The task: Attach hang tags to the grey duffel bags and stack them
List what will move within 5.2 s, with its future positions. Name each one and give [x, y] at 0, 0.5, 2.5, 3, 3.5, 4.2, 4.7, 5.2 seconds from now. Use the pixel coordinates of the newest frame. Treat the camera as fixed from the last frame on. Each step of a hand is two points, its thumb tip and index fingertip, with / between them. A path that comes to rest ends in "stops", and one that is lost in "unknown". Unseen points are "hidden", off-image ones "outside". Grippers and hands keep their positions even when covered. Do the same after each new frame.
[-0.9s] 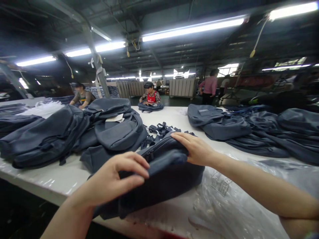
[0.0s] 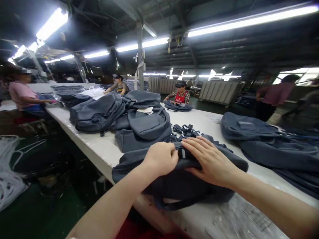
grey duffel bag: [179, 178] [167, 171] hidden hidden [175, 181] [170, 191] [167, 193] [162, 195]
grey shoulder strap: hidden hidden hidden [224, 156] [217, 119] [137, 182] [136, 183] [117, 188]
left hand: [175, 151]/[172, 156] [110, 170]/[108, 175] unknown
right hand: [190, 165]/[183, 143] [184, 165]/[175, 147] [217, 141]/[219, 142] [220, 156]/[221, 155] [209, 116]/[212, 117] [139, 183]/[140, 180] [144, 188]/[144, 183] [116, 193]/[118, 195]

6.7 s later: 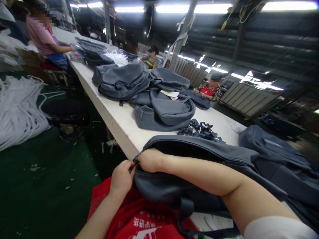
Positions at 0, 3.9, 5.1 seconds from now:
grey duffel bag: [192, 183] [186, 185] [207, 175]
grey shoulder strap: [136, 160] [164, 177] hidden
left hand: [135, 165]/[137, 168] [165, 147]/[164, 141] [213, 147]/[211, 146]
right hand: [141, 164]/[143, 165] [182, 165]/[181, 163] [245, 154]/[240, 143]

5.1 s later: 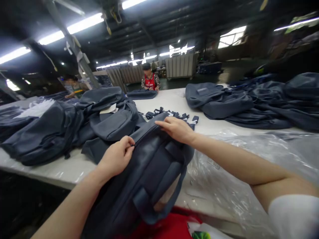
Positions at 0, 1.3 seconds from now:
left hand: [133, 147]/[133, 147] [115, 187]/[101, 174]

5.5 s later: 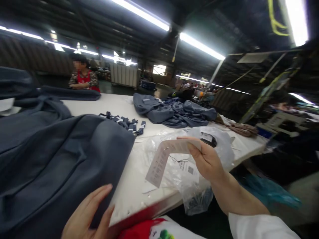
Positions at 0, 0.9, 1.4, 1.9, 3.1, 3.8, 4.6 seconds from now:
white and black hang tags on a string: [169, 154] [132, 175] [130, 182] [116, 204] [115, 198] outside hidden
left hand: [110, 207]/[111, 190] [122, 196]/[127, 199] [119, 189]/[125, 197] [93, 190]/[102, 191] [64, 193]/[69, 176] [114, 229]/[104, 191] unknown
right hand: [188, 145]/[179, 138] [137, 164]/[132, 165] [138, 161]/[133, 164] [123, 197]/[117, 193] [124, 196]/[119, 202] [97, 226]/[96, 225] outside/[6, 181]

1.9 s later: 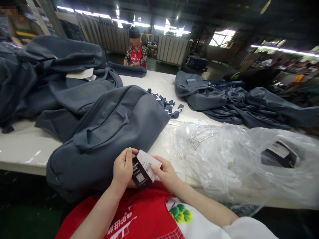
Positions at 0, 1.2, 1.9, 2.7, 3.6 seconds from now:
grey duffel bag: [109, 136] [109, 136] [109, 136] [109, 136] [120, 135]
white and black hang tags on a string: [145, 167] [145, 163] [124, 214] [26, 225] [66, 185]
left hand: [131, 149]/[136, 153] [114, 142]/[118, 132] [140, 183]/[137, 153] [15, 182]/[34, 194] [61, 152]/[71, 157]
right hand: [150, 165]/[147, 159] [151, 165]/[147, 167] [130, 174]/[130, 173] [74, 140]/[89, 122] [65, 133]/[69, 135]

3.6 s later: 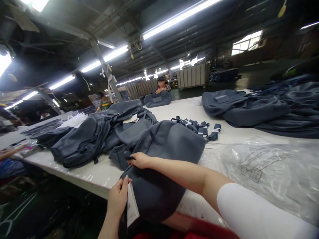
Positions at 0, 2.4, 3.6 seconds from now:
grey duffel bag: [162, 163] [168, 157] [162, 161]
white and black hang tags on a string: [131, 206] [144, 195] [152, 196]
right hand: [128, 162]/[129, 164] [150, 171]/[146, 176] [157, 176]/[150, 179]

